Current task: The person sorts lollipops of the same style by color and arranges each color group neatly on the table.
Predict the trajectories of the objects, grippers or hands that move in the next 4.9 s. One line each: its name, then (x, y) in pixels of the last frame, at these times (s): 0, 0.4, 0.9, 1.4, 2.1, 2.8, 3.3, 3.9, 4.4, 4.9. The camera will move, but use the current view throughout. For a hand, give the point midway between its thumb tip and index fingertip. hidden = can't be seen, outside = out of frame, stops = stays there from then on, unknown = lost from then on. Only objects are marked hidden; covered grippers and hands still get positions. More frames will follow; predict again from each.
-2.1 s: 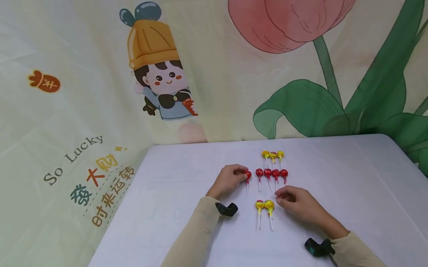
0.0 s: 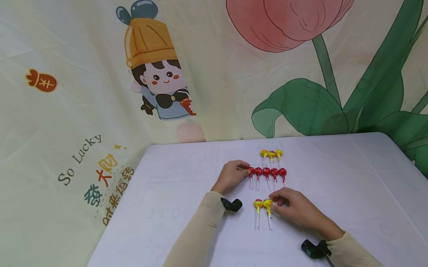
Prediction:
yellow lollipop: (268, 208) (268, 208) (268, 208) (268, 208) (268, 208) (268, 208) (270, 209) (274, 203) (275, 185) (274, 166)
left hand: (239, 168) (238, 167) (234, 170) (233, 182) (241, 195) (243, 199) (245, 200) stops
right hand: (258, 201) (257, 201) (257, 201) (256, 202) (256, 202) (256, 203) (259, 203) (261, 197) (262, 179) (261, 161)

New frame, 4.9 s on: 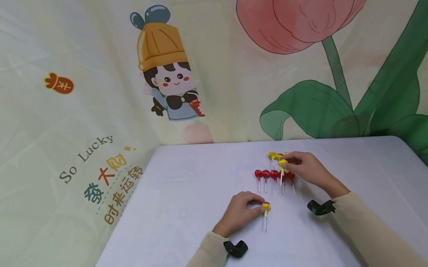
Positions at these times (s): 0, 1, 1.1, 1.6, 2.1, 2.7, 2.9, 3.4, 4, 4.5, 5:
yellow lollipop: (282, 168) (274, 154) (272, 154) (268, 152) (267, 152) (266, 153) (265, 154) (265, 156) stops
right hand: (269, 162) (262, 150) (260, 150) (256, 148) (255, 149) (254, 149) (253, 150) (253, 153) (252, 153) (259, 146) (265, 147)

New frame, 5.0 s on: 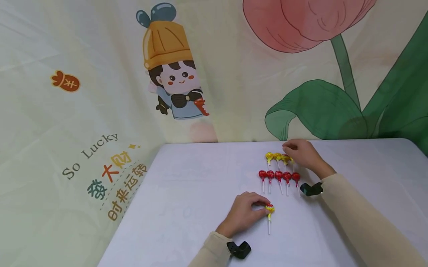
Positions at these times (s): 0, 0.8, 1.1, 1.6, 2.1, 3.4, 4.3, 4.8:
yellow lollipop: (270, 212) (266, 207) (266, 204) (264, 201) (261, 193) (255, 161) (258, 161) (260, 159)
left hand: (259, 205) (254, 199) (253, 197) (252, 194) (248, 186) (241, 155) (246, 155) (247, 153)
right hand: (270, 147) (279, 153) (280, 157) (282, 163) (286, 170) (290, 183) stops

